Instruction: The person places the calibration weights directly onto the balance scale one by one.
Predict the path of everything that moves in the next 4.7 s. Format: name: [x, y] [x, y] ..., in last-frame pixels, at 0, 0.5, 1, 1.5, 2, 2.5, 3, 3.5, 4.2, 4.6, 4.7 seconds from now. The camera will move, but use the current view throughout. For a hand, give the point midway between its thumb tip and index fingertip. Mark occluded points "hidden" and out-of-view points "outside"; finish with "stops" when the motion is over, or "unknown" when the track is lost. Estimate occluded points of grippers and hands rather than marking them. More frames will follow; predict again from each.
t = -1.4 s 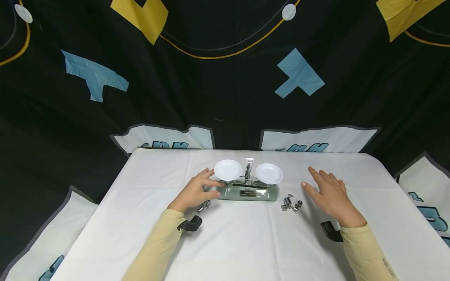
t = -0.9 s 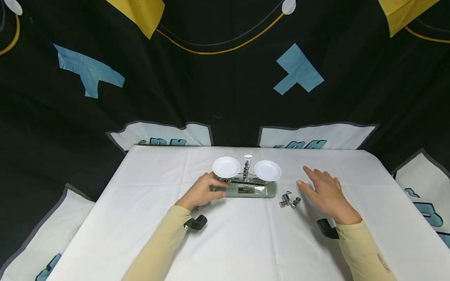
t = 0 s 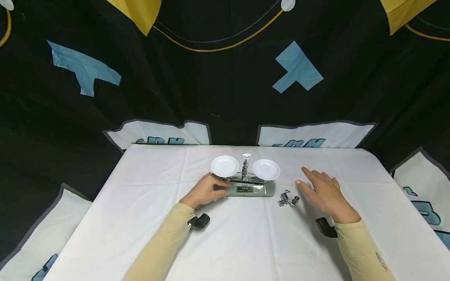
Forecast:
right hand: [293, 174] [294, 175] [294, 175] [293, 175] [295, 173] [298, 176] [297, 185] [291, 193] [289, 199] stops

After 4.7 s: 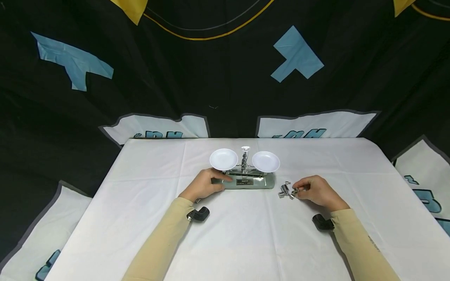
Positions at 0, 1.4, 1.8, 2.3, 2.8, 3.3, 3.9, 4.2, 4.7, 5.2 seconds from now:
small steel calibration weight: [295, 192] [296, 180] [294, 172] [286, 162] [272, 155] [263, 155] [258, 157] stops
right hand: [288, 192] [290, 180] [288, 174] [279, 165] [267, 157] [259, 156] [253, 161] [252, 161] [252, 162] [257, 157]

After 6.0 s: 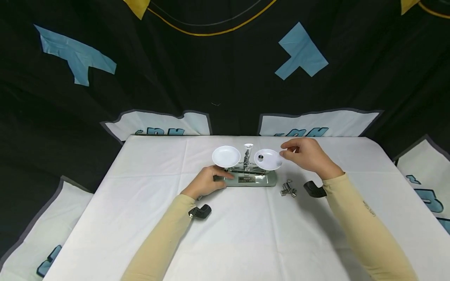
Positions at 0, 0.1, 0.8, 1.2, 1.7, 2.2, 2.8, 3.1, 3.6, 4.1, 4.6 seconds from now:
right hand: [276, 151] [280, 151] [292, 163] [294, 176] [291, 185] [289, 189] [289, 191] stops

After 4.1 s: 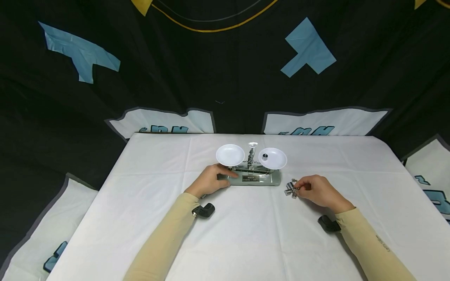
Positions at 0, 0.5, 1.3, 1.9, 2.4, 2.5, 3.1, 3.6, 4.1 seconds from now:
small steel calibration weight: [296, 190] [297, 190] [297, 187] [305, 166] [292, 154] [290, 152] [280, 149] [272, 150] [268, 152]
right hand: [290, 190] [290, 191] [293, 189] [298, 167] [286, 156] [284, 155] [275, 150] [267, 150] [264, 153]

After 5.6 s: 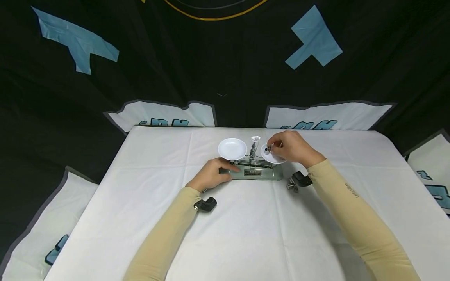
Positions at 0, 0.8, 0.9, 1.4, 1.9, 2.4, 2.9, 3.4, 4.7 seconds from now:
right hand: [266, 147] [293, 144] [295, 145] [300, 155] [298, 166] [290, 177] [288, 180] stops

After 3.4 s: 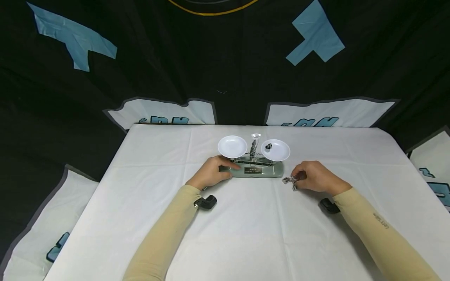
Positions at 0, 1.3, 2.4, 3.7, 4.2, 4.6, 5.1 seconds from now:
larger steel calibration weight: [293, 180] [293, 178] [296, 167] [296, 147] [284, 143] [281, 141] [277, 144]
right hand: [288, 181] [288, 179] [290, 170] [288, 150] [277, 145] [273, 144] [271, 146]

